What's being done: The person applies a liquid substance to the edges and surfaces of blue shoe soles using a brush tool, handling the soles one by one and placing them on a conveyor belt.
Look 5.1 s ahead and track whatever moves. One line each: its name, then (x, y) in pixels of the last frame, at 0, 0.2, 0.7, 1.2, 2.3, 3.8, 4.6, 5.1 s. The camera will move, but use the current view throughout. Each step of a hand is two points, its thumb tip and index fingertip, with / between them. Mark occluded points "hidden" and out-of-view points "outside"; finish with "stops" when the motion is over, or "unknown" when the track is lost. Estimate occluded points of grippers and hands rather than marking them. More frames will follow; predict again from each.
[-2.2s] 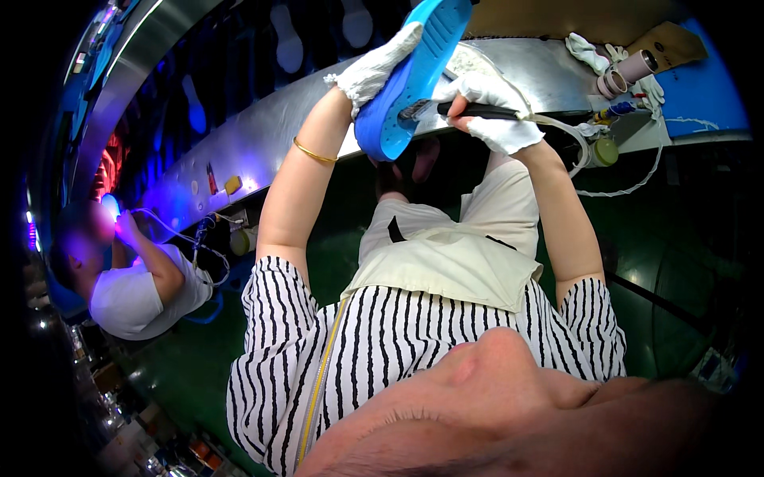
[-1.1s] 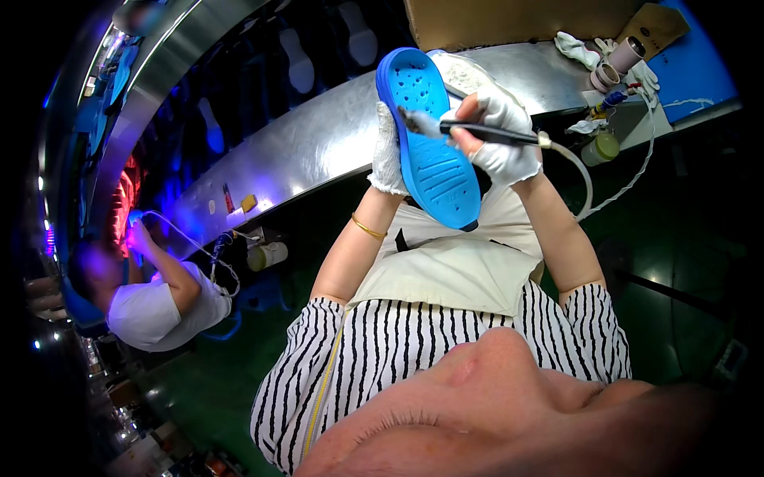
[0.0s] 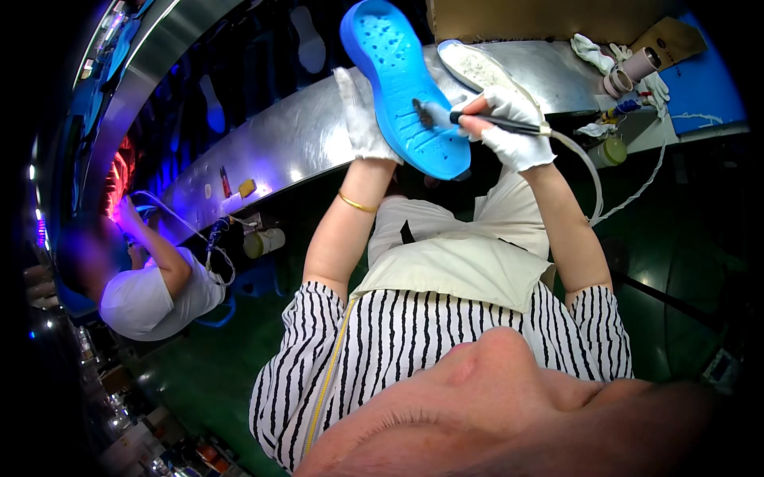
blue shoe sole: (402, 91) (424, 83) (414, 54) (414, 49) (457, 76) (425, 77) (424, 96) (410, 93)
black-handled brush with feed tube: (480, 120) (494, 114) (465, 155) (481, 129) (483, 127) (460, 153) (470, 63) (465, 95)
left hand: (334, 78)/(404, 55) (359, 91)/(423, 70) (352, 70)/(415, 36) (350, 55)/(421, 31) (421, 43)/(445, 63) (382, 79)/(428, 68) (378, 94)/(436, 87) (364, 97)/(416, 87)
right hand: (463, 126)/(465, 119) (478, 118)/(478, 111) (451, 158)/(454, 150) (469, 145)/(470, 136) (473, 142)/(472, 138) (443, 154)/(447, 140) (458, 68)/(461, 56) (474, 110)/(461, 99)

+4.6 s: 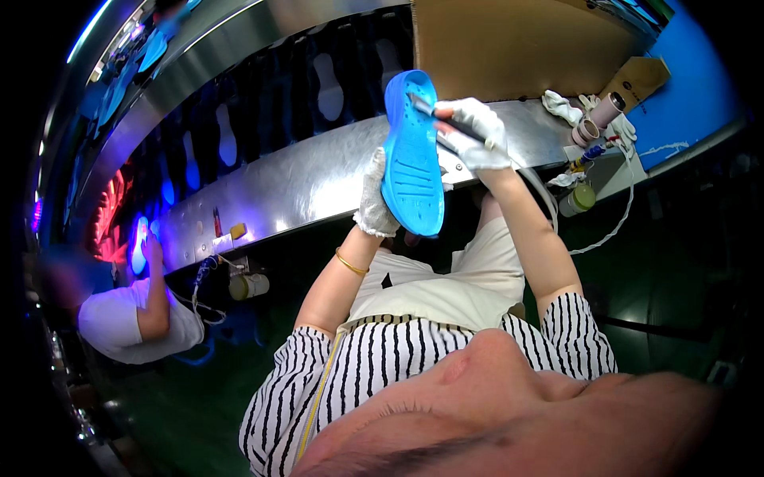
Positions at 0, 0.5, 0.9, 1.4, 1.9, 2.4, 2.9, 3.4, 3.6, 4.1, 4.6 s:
blue shoe sole: (413, 153) (401, 149) (396, 150) (397, 173) (384, 170) (374, 169) hidden hidden hidden hidden hidden
black-handled brush with feed tube: (454, 123) (448, 151) (455, 187) (446, 176) (426, 220) (461, 175) (473, 161) (475, 157) (473, 158) (471, 157) (460, 162)
left hand: (374, 148)/(423, 145) (363, 150)/(406, 144) (354, 152)/(396, 143) (354, 173)/(396, 160) (351, 173)/(386, 152) (323, 176)/(372, 148) (316, 2)/outside outside outside (198, 18)/(191, 10) (165, 43)/(167, 35)
right hand: (443, 128)/(446, 117) (456, 164)/(445, 154) (447, 197)/(446, 186) (472, 176)/(455, 174) (429, 232)/(430, 227) (495, 169)/(478, 174) (506, 157)/(488, 161) (502, 159)/(489, 158) (482, 172)/(486, 157) (477, 171)/(485, 154) (465, 172)/(470, 154)

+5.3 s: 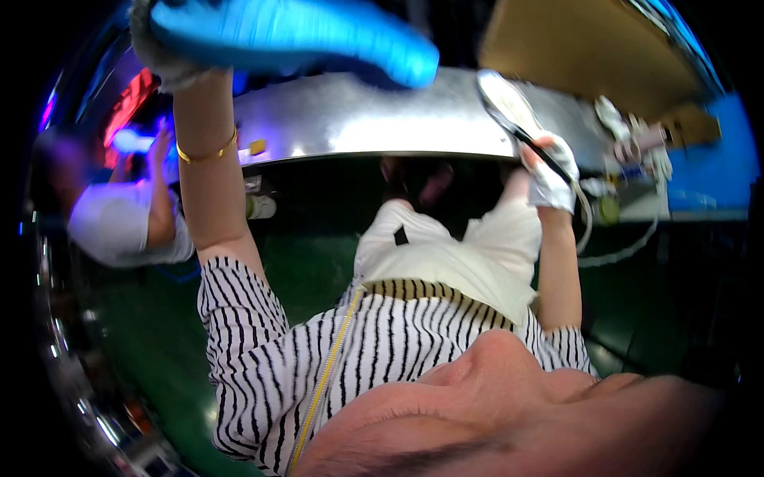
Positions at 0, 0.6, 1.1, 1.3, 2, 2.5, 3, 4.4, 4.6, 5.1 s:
blue shoe sole: (298, 36) (435, 177) (442, 172) (441, 172) hidden hidden (445, 164) stops
black-handled brush with feed tube: (525, 138) (487, 163) (461, 177) (464, 176) (495, 155) (478, 168) (488, 161) (477, 174) (470, 186) (486, 168)
left hand: outside (383, 109)/(439, 110) (398, 110)/(451, 112) (398, 108)/(452, 114) unknown
right hand: (531, 152)/(541, 145) (493, 171)/(490, 158) (457, 185)/(458, 174) (466, 190)/(467, 176) (521, 155)/(499, 152) (483, 178)/(480, 169) (507, 154)/(491, 156) (477, 185)/(484, 174) (468, 194)/(472, 184) (495, 169)/(489, 167)

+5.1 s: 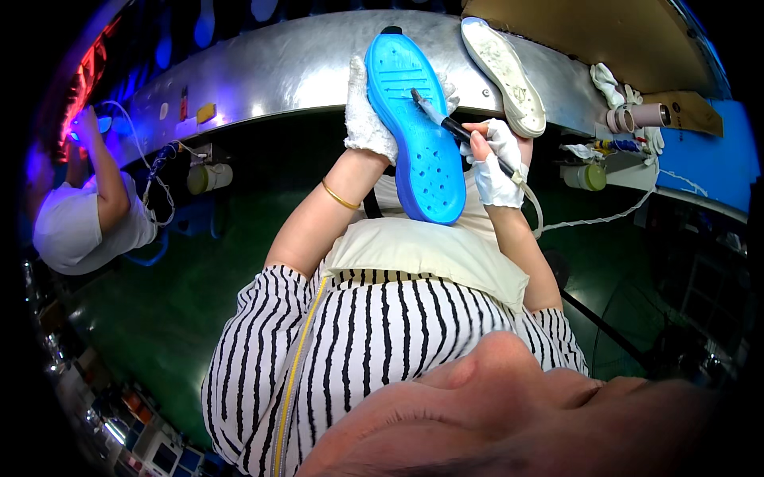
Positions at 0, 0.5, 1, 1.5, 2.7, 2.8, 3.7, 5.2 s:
blue shoe sole: (413, 126) (414, 124) (413, 126) (411, 128) (406, 107) (402, 91) (383, 102) (397, 131)
black-handled brush with feed tube: (461, 131) (462, 133) (482, 118) (478, 123) (450, 129) (458, 127) (471, 124) (485, 130)
right hand: (473, 133)/(465, 129) (479, 137)/(469, 133) (511, 121)/(491, 114) (504, 121)/(484, 116) (472, 123)/(451, 121) (483, 116)/(457, 115) (501, 121)/(476, 117) (479, 139)/(484, 122)

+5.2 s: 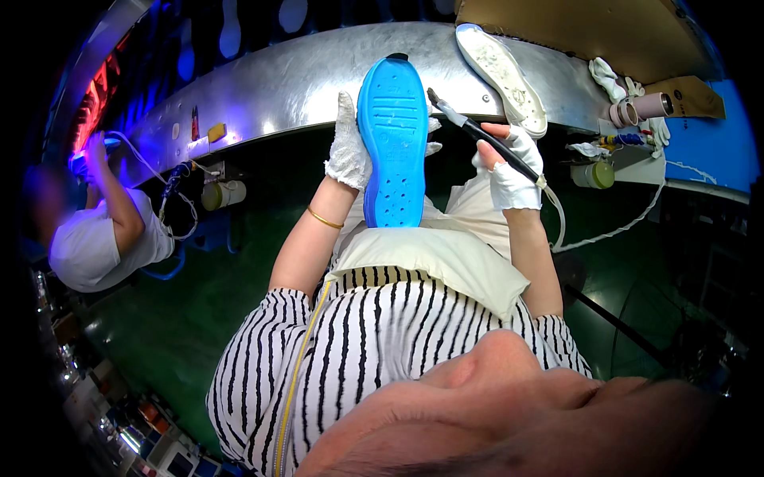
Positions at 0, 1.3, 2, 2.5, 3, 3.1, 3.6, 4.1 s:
blue shoe sole: (395, 143) (396, 144) (436, 132) (423, 132) (416, 133) (420, 140) (408, 82) (383, 36)
black-handled brush with feed tube: (481, 135) (460, 162) (473, 89) (472, 122) (450, 169) (472, 169) (466, 162) (485, 126)
left hand: (345, 91)/(421, 92) (340, 94)/(387, 88) (379, 85)/(427, 71) (366, 77)/(417, 73) (362, 77)/(435, 86) (369, 94)/(441, 104) (353, 71)/(428, 66) (313, 41)/(420, 11)
right hand: (476, 145)/(480, 127) (450, 164)/(458, 155) (453, 89)/(470, 77) (447, 128)/(459, 105) (441, 170)/(454, 161) (453, 171)/(466, 163) (450, 158)/(462, 149) (468, 135)/(473, 126)

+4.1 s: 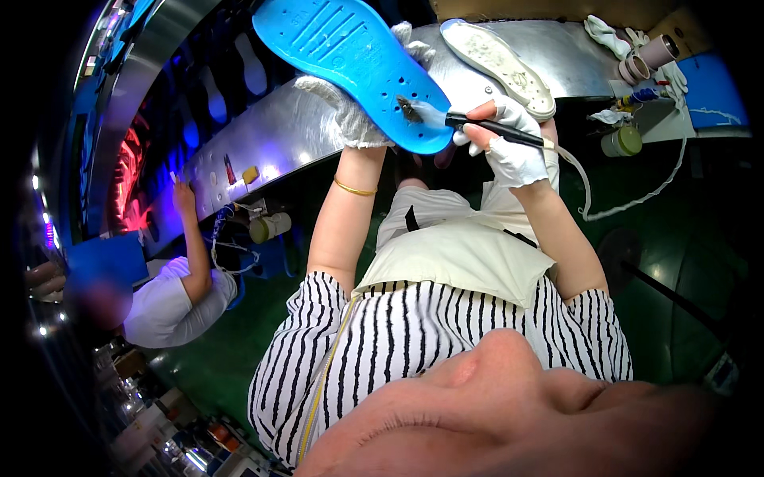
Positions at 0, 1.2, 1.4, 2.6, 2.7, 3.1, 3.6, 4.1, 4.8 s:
blue shoe sole: (358, 66) (423, 74) (419, 72) (445, 119) (444, 117) (413, 89) (409, 81) (408, 61) (407, 47)
black-handled brush with feed tube: (475, 124) (471, 111) (478, 114) (495, 106) (482, 107) (466, 147) (485, 115) (474, 125) (478, 123)
left hand: (298, 89)/(385, 30) (445, 24)/(444, 53) (439, 24)/(440, 52) (398, 83)/(441, 78) (394, 80)/(438, 73) (364, 69)/(413, 55) (332, 71)/(403, 43) (349, 80)/(408, 52) (330, 63)/(407, 21)
right hand: (461, 138)/(464, 127) (471, 130)/(465, 124) (474, 122)/(468, 117) (472, 109)/(481, 95) (467, 110)/(473, 95) (451, 144)/(450, 127) (467, 119)/(471, 113) (453, 138)/(456, 130) (461, 138)/(459, 129)

